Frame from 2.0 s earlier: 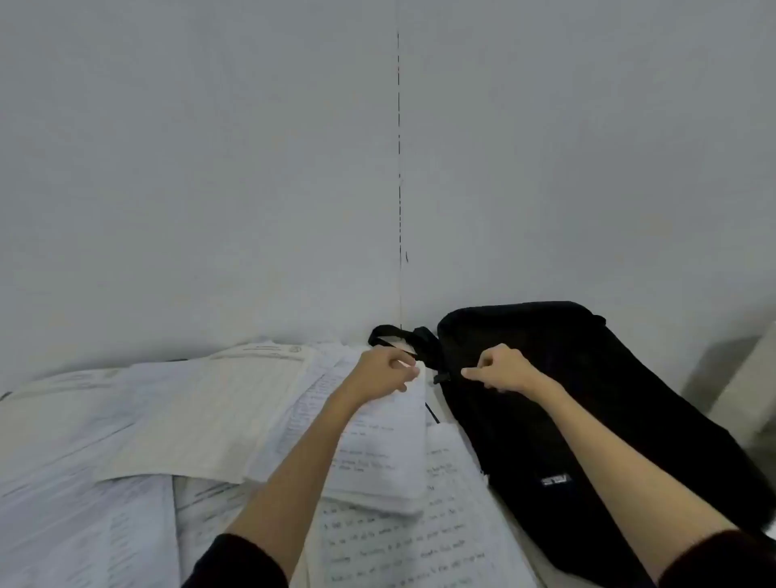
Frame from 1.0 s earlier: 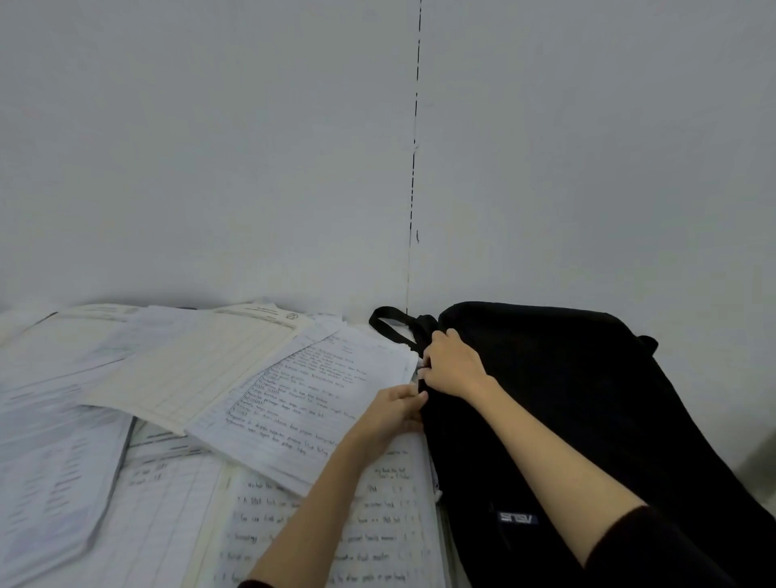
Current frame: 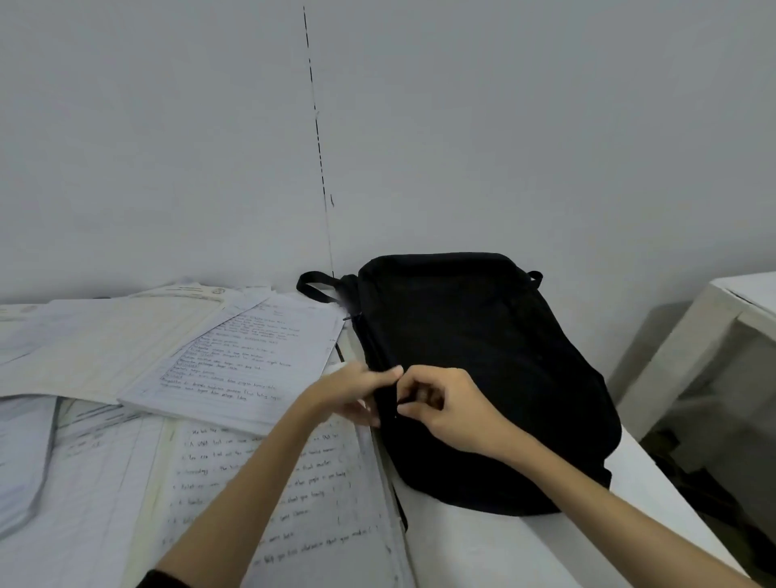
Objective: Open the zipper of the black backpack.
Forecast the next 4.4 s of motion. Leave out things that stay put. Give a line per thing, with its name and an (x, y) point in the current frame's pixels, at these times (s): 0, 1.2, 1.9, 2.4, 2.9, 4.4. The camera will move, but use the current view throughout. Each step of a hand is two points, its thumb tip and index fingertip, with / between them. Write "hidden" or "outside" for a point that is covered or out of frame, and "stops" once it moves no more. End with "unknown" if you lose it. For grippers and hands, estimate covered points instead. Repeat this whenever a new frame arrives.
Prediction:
black backpack: (479, 376) (457, 376) (449, 375) (446, 376) (448, 379) (477, 368)
left hand: (400, 370)/(389, 397) (422, 427)/(420, 434) (545, 419)/(537, 425) (577, 452)/(555, 438) (553, 436)/(533, 428) (287, 342)/(290, 344)
right hand: (398, 404)/(397, 403) (577, 440)/(614, 442) (600, 421)/(601, 419) (578, 454)/(603, 456) (604, 382)/(628, 397) (326, 349)/(332, 358)

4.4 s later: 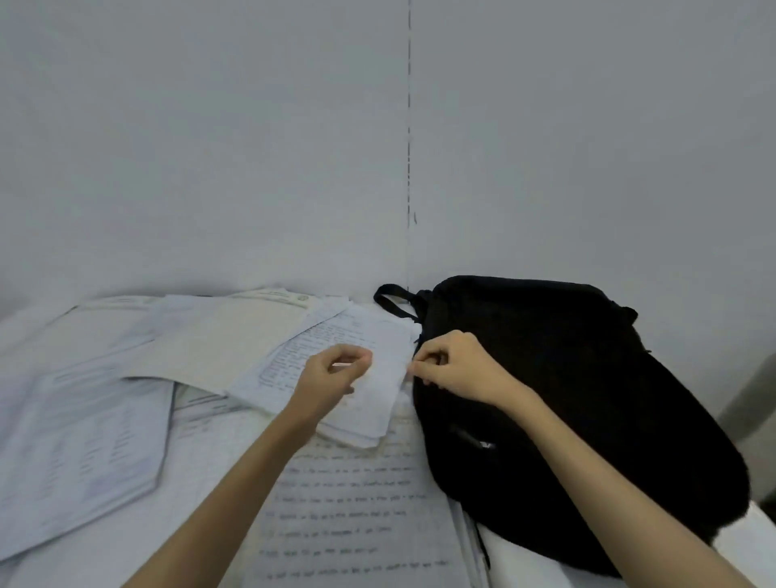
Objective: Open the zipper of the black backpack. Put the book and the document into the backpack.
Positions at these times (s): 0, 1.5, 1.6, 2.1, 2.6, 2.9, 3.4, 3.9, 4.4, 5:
black backpack: (570, 412) (570, 412) (570, 412) (570, 412) (570, 412) (570, 412) (570, 412) (570, 412) (570, 412) (479, 397)
teal notebook with filled-in label: (273, 358) (380, 376) (386, 381) (345, 286) (280, 267) (279, 267) (278, 268) (307, 245) (484, 302) (632, 353)
left hand: (370, 356)/(373, 359) (293, 337)/(289, 323) (293, 339)/(286, 334) (221, 272)/(229, 263) (152, 230)/(172, 233) (157, 226)/(171, 228) (142, 203)/(157, 207) (189, 248)/(188, 252) (344, 268)/(378, 292) (507, 450)/(513, 447)
right hand: (407, 366)/(412, 376) (382, 386)/(397, 381) (376, 384)/(386, 386) (317, 292)/(331, 290) (242, 243)/(260, 229) (238, 214)/(261, 219) (247, 185)/(272, 223) (263, 252)/(274, 256) (467, 307)/(469, 291) (702, 377)/(692, 364)

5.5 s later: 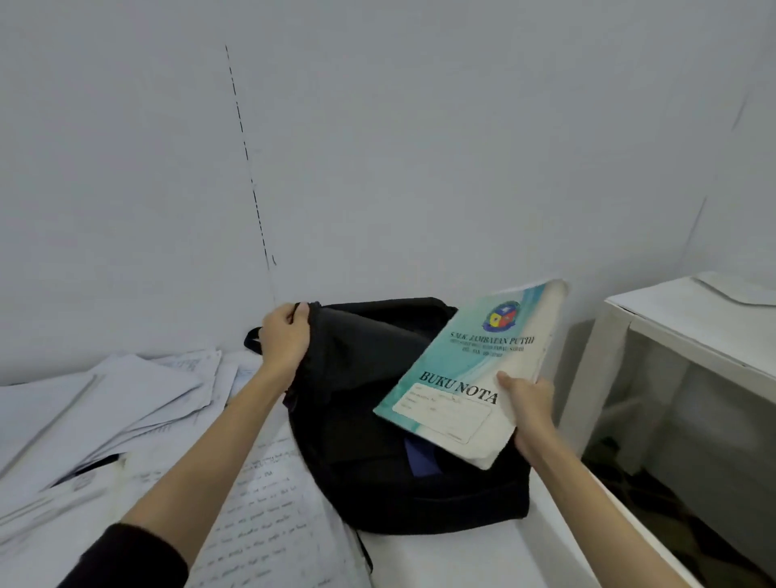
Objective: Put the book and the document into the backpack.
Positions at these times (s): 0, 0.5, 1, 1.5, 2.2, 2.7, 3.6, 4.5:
black backpack: (394, 418) (411, 390) (406, 404) (409, 406) (408, 405) (412, 379) outside outside
teal notebook with filled-in label: (479, 370) (432, 394) (429, 393) (435, 399) (410, 390) (402, 377) hidden hidden
left hand: (297, 304)/(308, 317) (360, 268)/(356, 294) (361, 276)/(356, 309) (374, 279)/(378, 291) (374, 277)/(381, 280) (397, 256)/(408, 249) (166, 415)/(176, 416) outside
right hand: (497, 377)/(501, 367) (375, 414)/(368, 424) (442, 448)/(432, 414) (497, 409)/(519, 402) (433, 411)/(434, 406) (398, 402)/(394, 398) (237, 408)/(260, 425) outside

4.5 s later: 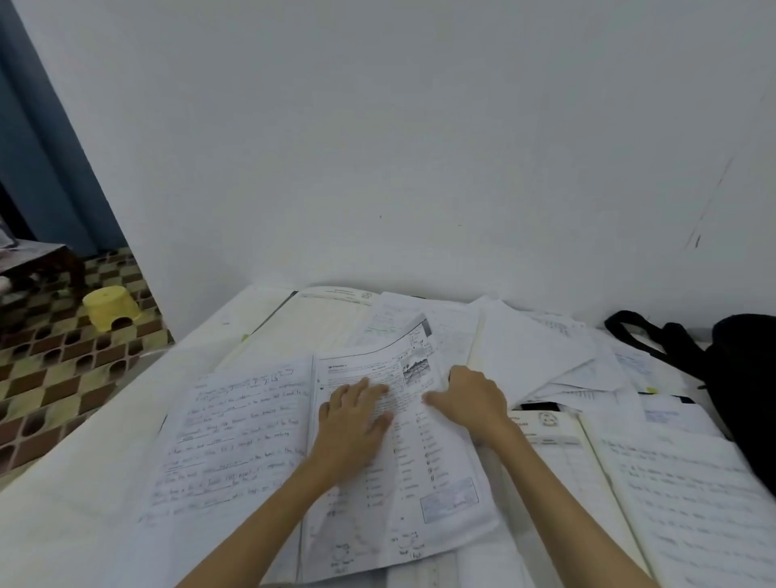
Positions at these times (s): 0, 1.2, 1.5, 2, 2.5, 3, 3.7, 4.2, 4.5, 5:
teal notebook with doodles and loose sheets: (309, 461) (491, 290) (495, 289) (556, 297) (599, 296) (482, 352) (469, 365) (459, 367) (464, 363) (454, 364)
left hand: (389, 408)/(386, 381) (424, 206)/(401, 206) (471, 185)/(457, 184) (558, 174)/(542, 152) (531, 215)/(501, 207) (451, 309)/(443, 319) (543, 419)/(521, 401) (465, 291)/(476, 294) (468, 295)/(478, 304) (470, 289)/(482, 298)
right hand: (425, 391)/(445, 393) (643, 231)/(647, 209) (606, 253)/(609, 232) (559, 303)/(558, 248) (655, 281)/(643, 271) (572, 325)/(566, 323) (581, 353)/(574, 360) (567, 351)/(562, 354) (579, 353)/(589, 354) (554, 355)/(557, 359)

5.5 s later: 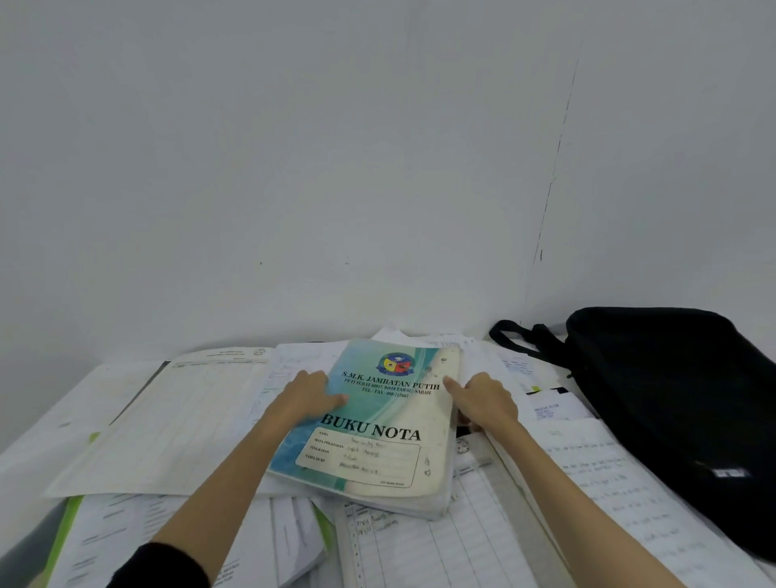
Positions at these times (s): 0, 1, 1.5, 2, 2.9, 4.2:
black backpack: (679, 412) (679, 412) (679, 412) (679, 412) outside outside
teal notebook with doodles and loose sheets: (372, 422) (358, 310) (387, 284) (723, 353) outside (758, 427)
left hand: (349, 394)/(326, 383) (316, 312)/(318, 315) (344, 285)/(339, 291) (628, 340)/(626, 360) (630, 347)/(615, 345) outside
right hand: (444, 372)/(466, 397) (406, 310)/(424, 305) (447, 286)/(440, 283) outside/(768, 351) outside outside

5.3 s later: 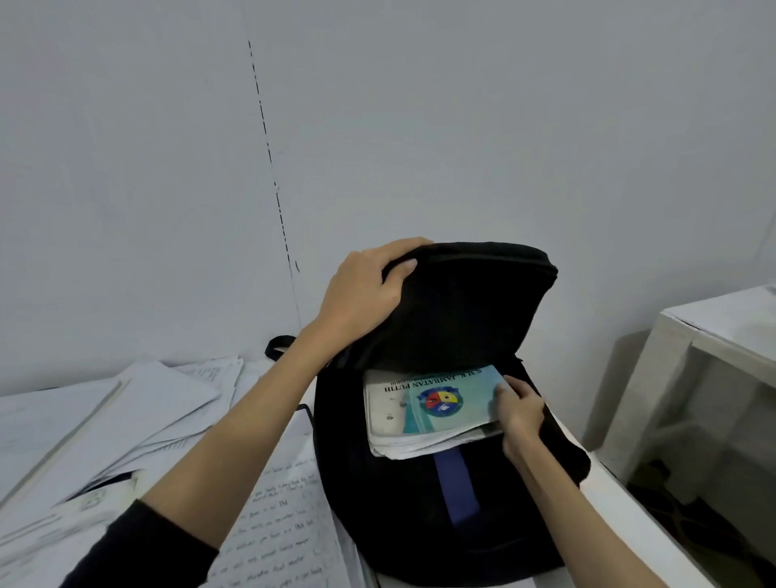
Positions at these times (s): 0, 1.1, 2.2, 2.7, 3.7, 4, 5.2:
black backpack: (443, 412) (441, 420) (185, 396) stops
teal notebook with blank label: (46, 430) (46, 430) outside (13, 457) (99, 448) (114, 337) (108, 353)
left hand: (408, 258)/(429, 240) (396, 278)/(416, 264) outside outside outside outside outside
right hand: (501, 387)/(501, 379) (489, 424)/(511, 401) outside outside (32, 447)/(44, 464) outside/(26, 341) outside

